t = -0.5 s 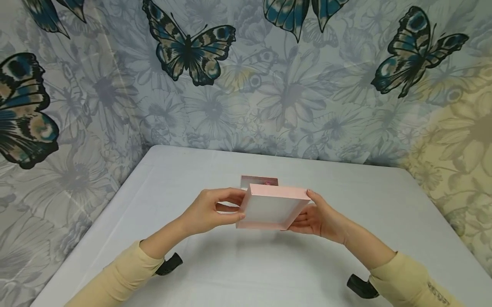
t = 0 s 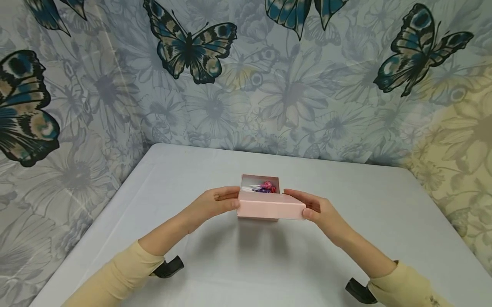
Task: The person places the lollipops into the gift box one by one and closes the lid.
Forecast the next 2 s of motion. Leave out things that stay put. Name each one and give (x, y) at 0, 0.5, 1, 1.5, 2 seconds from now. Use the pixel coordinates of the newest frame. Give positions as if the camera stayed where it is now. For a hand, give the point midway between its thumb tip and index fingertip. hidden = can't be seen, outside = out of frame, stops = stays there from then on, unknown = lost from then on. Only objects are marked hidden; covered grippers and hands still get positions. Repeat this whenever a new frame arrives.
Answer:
pink gift box lid: (271, 204) (265, 188) (261, 191) (260, 195) (260, 195)
left hand: (247, 193) (251, 182) (249, 186) (248, 189) (253, 174)
right hand: (297, 197) (293, 191) (287, 193) (285, 195) (290, 175)

